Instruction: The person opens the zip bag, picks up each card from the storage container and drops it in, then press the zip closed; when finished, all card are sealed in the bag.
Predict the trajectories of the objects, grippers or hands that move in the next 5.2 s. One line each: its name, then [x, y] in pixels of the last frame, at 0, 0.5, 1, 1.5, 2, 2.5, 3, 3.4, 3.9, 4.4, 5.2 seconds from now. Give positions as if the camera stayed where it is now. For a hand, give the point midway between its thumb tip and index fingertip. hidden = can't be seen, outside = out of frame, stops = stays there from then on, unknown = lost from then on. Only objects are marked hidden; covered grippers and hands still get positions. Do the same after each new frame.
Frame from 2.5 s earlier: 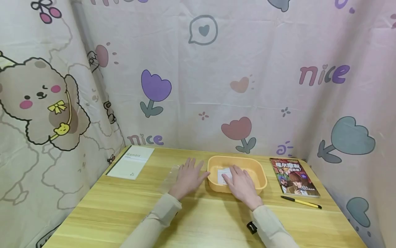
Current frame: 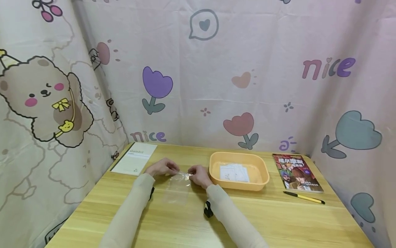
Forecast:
clear plastic zip bag: [178, 187] [174, 185] [178, 177] [189, 179] [198, 176] [200, 176] [202, 177] [203, 177] [206, 175] [203, 175] [202, 172]
left hand: [173, 174] [174, 166] [182, 159] [191, 160] [196, 162] [202, 165] [203, 165] [203, 165] [199, 166] [199, 162] [194, 161]
right hand: [184, 176] [184, 173] [186, 171] [198, 172] [205, 172] [203, 174] [202, 170] [205, 169] [210, 169] [203, 171] [204, 169]

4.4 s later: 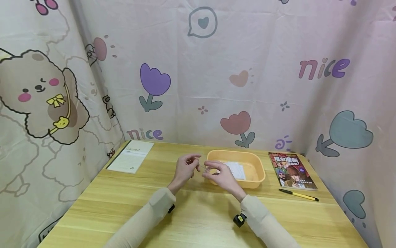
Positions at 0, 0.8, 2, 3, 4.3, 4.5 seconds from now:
clear plastic zip bag: [200, 173] [199, 170] [197, 161] stops
left hand: [196, 160] [192, 159] [188, 154] stops
right hand: [200, 169] [201, 167] [200, 153] [198, 157] [216, 161] [219, 164]

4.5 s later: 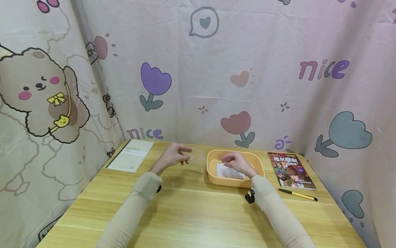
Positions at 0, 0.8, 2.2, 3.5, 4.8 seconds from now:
white paper card: [230, 171] [229, 171] [222, 159] [208, 141] [203, 145]
right hand: [219, 164] [223, 173] [221, 153] [212, 138] [203, 140]

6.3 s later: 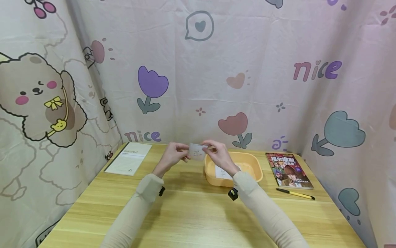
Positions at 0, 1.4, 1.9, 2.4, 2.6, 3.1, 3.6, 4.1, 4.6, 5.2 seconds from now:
white paper card: [197, 152] [196, 155] [195, 162] stops
white paper card: [226, 172] [226, 172] [226, 172] [226, 172] [226, 172] [226, 172] [227, 172] [227, 171] [224, 170] [222, 164]
right hand: [197, 148] [196, 150] [201, 151] [211, 157] [215, 161] [222, 168] [223, 173] [223, 173] [223, 167] [224, 157]

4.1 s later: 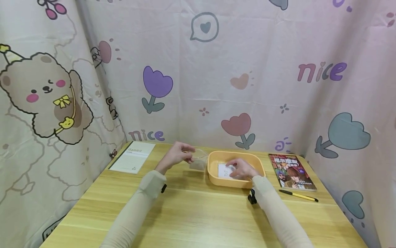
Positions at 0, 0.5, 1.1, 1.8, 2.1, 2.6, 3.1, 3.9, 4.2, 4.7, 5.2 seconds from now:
white paper card: [230, 171] [227, 169] [225, 163] [222, 152] [222, 147] [216, 141] [211, 140] [204, 148] [203, 151] [201, 157] [199, 164]
right hand: [225, 173] [226, 167] [227, 157] [224, 145] [224, 142] [221, 139] [217, 138] [205, 143] [203, 146] [202, 151] [203, 154]

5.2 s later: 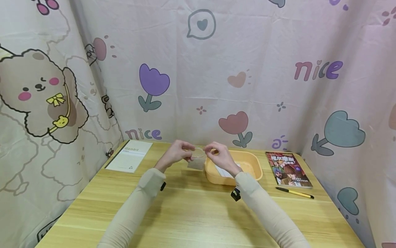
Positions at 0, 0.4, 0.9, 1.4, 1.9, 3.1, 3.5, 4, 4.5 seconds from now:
white paper card: [226, 172] [226, 172] [226, 172] [226, 172] [226, 172] [229, 170] [229, 168] [227, 165] [223, 156]
right hand: [201, 152] [204, 152] [213, 155] [223, 158] [227, 165] [226, 168] [226, 165] [226, 159] [224, 150]

